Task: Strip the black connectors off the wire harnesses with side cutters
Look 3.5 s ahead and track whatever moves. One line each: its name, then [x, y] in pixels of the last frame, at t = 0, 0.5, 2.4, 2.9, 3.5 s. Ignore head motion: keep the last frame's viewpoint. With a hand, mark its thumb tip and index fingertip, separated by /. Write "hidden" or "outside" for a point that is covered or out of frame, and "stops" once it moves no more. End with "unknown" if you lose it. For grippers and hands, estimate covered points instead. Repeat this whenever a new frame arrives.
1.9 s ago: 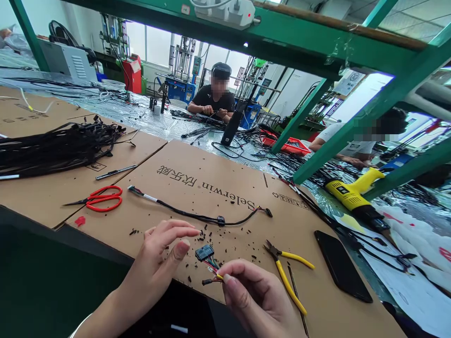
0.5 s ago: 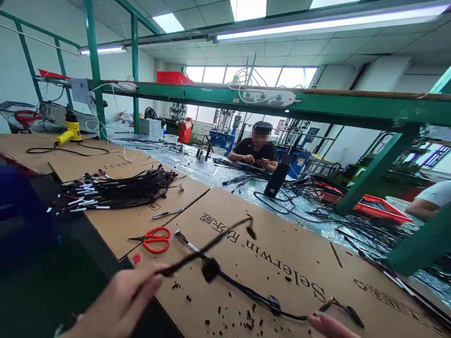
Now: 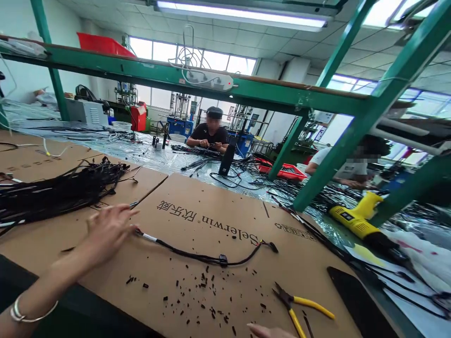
black wire harness with connectors: [199, 257] [194, 283] outside outside outside
left hand: [134, 220]/[135, 210] [171, 270]/[168, 280] unknown

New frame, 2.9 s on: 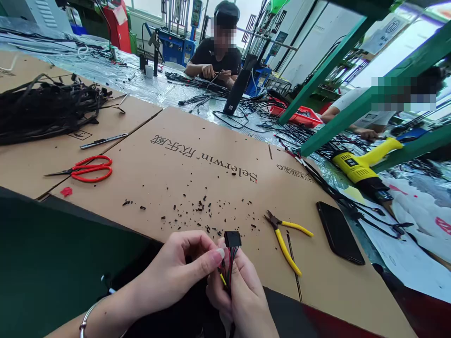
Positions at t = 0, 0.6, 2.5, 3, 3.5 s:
black wire harness with connectors: [230, 270] [233, 266] hidden hidden [250, 250]
left hand: [226, 252]/[214, 266] [215, 251]/[206, 269] [123, 202]/[126, 208] [66, 190]/[76, 190] [157, 227]/[162, 216]
right hand: [224, 243]/[213, 261] [221, 267]/[208, 273] unknown

